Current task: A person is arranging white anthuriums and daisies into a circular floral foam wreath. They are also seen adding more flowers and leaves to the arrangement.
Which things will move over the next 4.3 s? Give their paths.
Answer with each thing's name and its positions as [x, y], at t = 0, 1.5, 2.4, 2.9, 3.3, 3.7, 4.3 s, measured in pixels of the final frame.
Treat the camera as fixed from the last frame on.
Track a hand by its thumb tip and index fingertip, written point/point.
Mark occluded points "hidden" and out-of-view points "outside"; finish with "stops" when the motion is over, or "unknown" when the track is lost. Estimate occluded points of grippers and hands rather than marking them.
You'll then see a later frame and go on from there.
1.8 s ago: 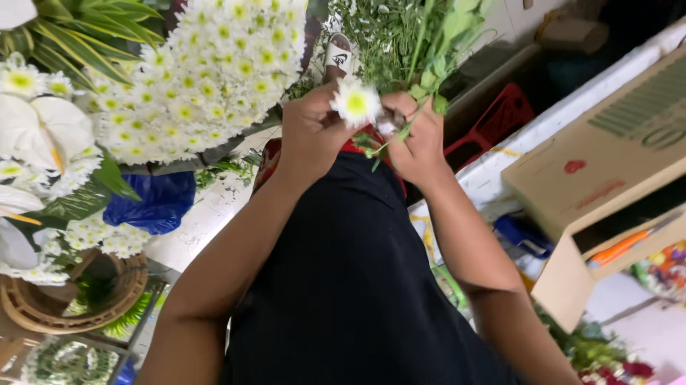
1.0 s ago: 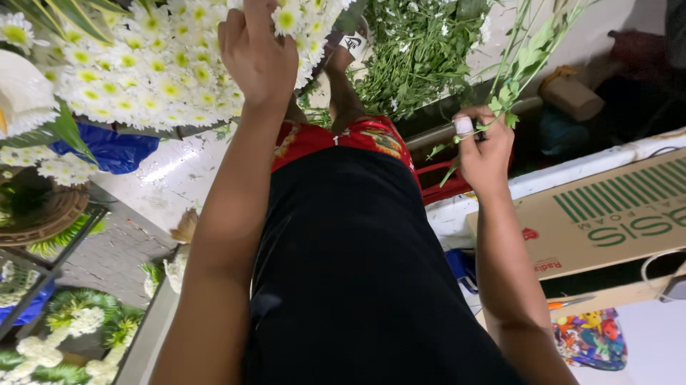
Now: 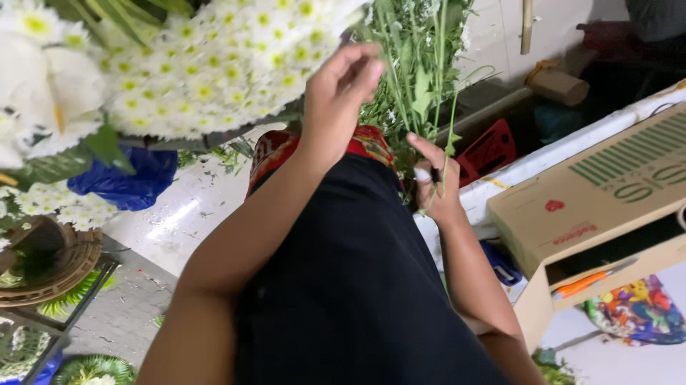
bunch of leafy daisy stems: [431, 80] [456, 71] [425, 1] outside outside outside outside
orange-handled knife: hidden [450, 123] [426, 87] [481, 87] [497, 88] [538, 81] [532, 93]
white daisy: hidden [304, 111] [362, 37] [391, 35] [327, 86] [312, 36] [309, 35]
left hand: [376, 66]/[380, 57] [336, 125]/[337, 129] [387, 52]/[382, 56] [428, 61]/[416, 54] [332, 77]/[326, 64] [291, 61]/[304, 27] [284, 59]/[302, 26]
right hand: [422, 176]/[411, 134] [428, 125]/[439, 121] [427, 120]/[428, 79] [485, 115]/[468, 77] [487, 82]/[481, 81] [528, 75]/[519, 77] [520, 86]/[514, 96]

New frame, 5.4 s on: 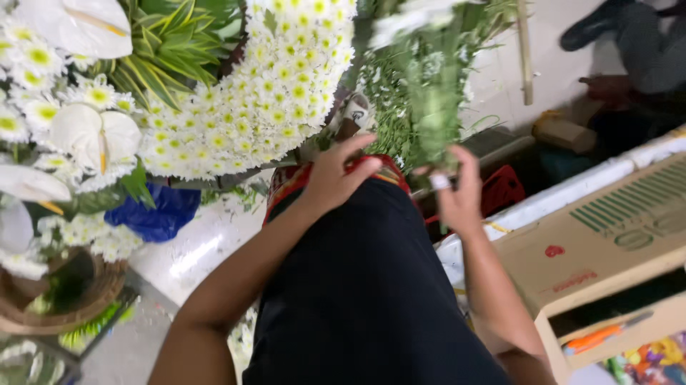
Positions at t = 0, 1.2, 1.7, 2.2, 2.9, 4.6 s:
bunch of leafy daisy stems: [431, 91] [359, 200] [374, 141] [432, 88] [494, 85] outside
orange-handled knife: hidden [331, 250] [370, 206] [432, 145] [478, 150] [142, 295]
white daisy: hidden [286, 202] [308, 152] [277, 124] [284, 100] hidden
left hand: [383, 165]/[378, 137] [307, 230]/[304, 231] [337, 174]/[331, 176] [282, 121]/[273, 105] [280, 123]/[271, 93] [261, 256]/[261, 254]
right hand: [438, 174]/[448, 148] [322, 280]/[341, 239] [377, 221]/[377, 200] [423, 142]/[419, 141] [468, 142]/[468, 146] [48, 294]/outside

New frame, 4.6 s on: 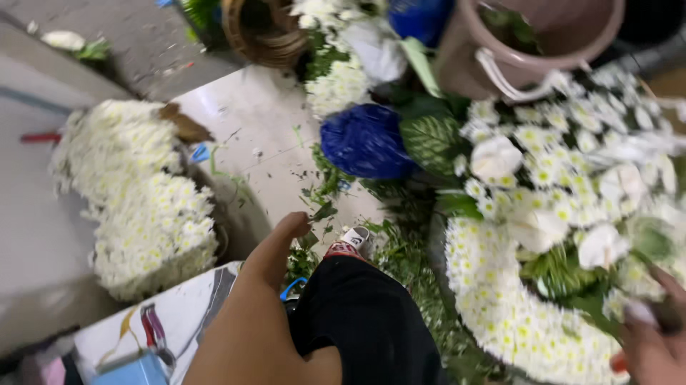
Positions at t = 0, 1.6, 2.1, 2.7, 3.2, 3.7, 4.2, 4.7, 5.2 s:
bunch of leafy daisy stems: [643, 241] [421, 224] [447, 219] outside outside outside outside outside outside
orange-handled knife: [622, 358] [421, 321] [419, 273] outside outside outside outside outside outside
white daisy: hidden hidden hidden [510, 326] [509, 342] [508, 370] [501, 324] [491, 251] hidden
left hand: [310, 228]/[306, 224] outside [424, 229]/[433, 216] [504, 354]/[500, 355] [499, 369]/[499, 373] outside [496, 337]/[496, 329] [479, 240]/[506, 240] [476, 236]/[501, 233]
right hand: [601, 279]/[608, 241] [416, 270]/[423, 251] [413, 277]/[445, 260] outside outside outside outside outside outside

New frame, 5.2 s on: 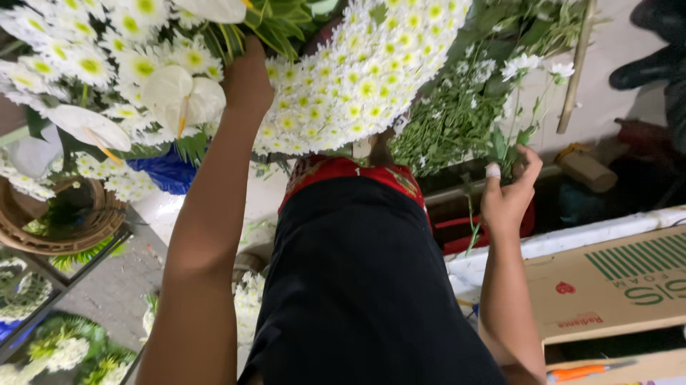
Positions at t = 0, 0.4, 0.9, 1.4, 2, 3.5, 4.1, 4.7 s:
bunch of leafy daisy stems: [517, 123] [525, 136] [461, 153] [488, 117] [455, 123] [463, 170] [454, 209] [449, 196]
orange-handled knife: [505, 175] [525, 179] [494, 193] [470, 192] hidden [446, 226] [444, 251] [437, 244]
white daisy: hidden hidden [424, 103] [411, 155] [339, 114] [287, 17] [291, 53] [292, 63]
white daisy: hidden hidden hidden hidden hidden [476, 130] [461, 178] [460, 164]
left hand: [257, 83]/[252, 37] [282, 87]/[267, 55] [441, 126]/[438, 134] [450, 178]/[441, 177] [363, 130]/[352, 117] [286, 47]/[281, 42] [277, 77]/[282, 44] [277, 81]/[284, 52]
right hand: [498, 167]/[520, 148] [506, 182]/[533, 157] [469, 187]/[477, 150] [469, 214]/[460, 178] [425, 170]/[427, 171] [442, 194]/[446, 198] [439, 221]/[441, 224] [434, 209]/[435, 208]

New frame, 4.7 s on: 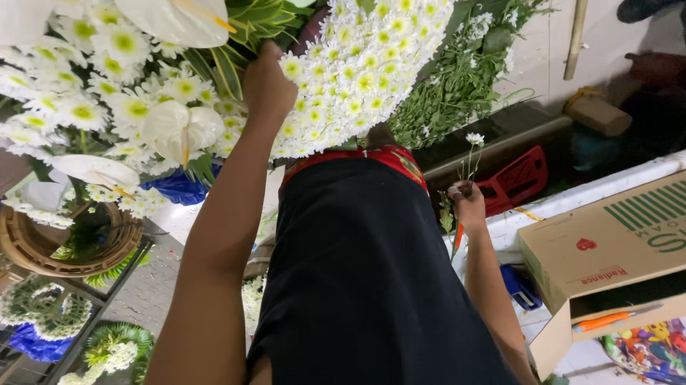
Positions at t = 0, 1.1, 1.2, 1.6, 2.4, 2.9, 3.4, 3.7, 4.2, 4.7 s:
bunch of leafy daisy stems: [467, 173] [460, 138] [479, 166] hidden hidden hidden hidden hidden hidden hidden
orange-handled knife: [460, 222] [495, 168] [505, 165] [532, 192] [411, 218] [427, 195] [478, 124] [446, 83] outside outside
white daisy: [475, 139] [439, 85] [460, 109] hidden hidden [388, 147] [433, 89] outside outside outside
left hand: [278, 89]/[281, 57] [469, 159]/[470, 124] [474, 144]/[474, 134] [360, 148]/[363, 157] [366, 196]/[356, 192] [397, 160]/[396, 163] [448, 111]/[446, 76] [470, 70]/[465, 37] outside outside
right hand: [453, 188]/[455, 187] [472, 168]/[472, 162] [477, 169]/[473, 162] [521, 189]/[502, 179] [395, 211]/[405, 181] [419, 214]/[427, 179] [511, 117]/[525, 51] [509, 19]/[514, 27] outside outside

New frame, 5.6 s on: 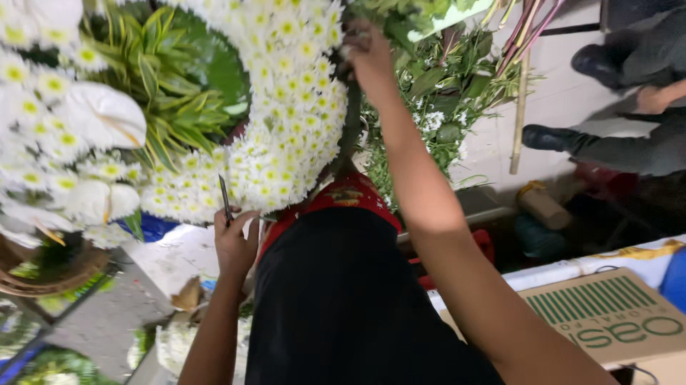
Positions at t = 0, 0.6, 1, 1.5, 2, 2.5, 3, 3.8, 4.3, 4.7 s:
orange-handled knife: [227, 209] [202, 217] [201, 222] [193, 225] [374, 200] [414, 248] [405, 221] [357, 281] [303, 190] [352, 218]
left hand: [254, 219]/[257, 212] [228, 229]/[231, 225] [223, 238]/[228, 233] [217, 242]/[222, 232] [298, 181]/[260, 141] [298, 176]/[265, 139] [257, 200]/[230, 155] [249, 192]/[251, 186] [249, 196]/[244, 201] [291, 238]/[293, 217]
right hand: [350, 52]/[349, 28] [298, 129]/[310, 92] [243, 153]/[257, 111] [292, 133]/[259, 121] [367, 163]/[367, 154] [403, 223]/[400, 228] [397, 189]/[399, 186] [353, 244]/[356, 242] [298, 198]/[301, 187] [339, 216]/[344, 217]

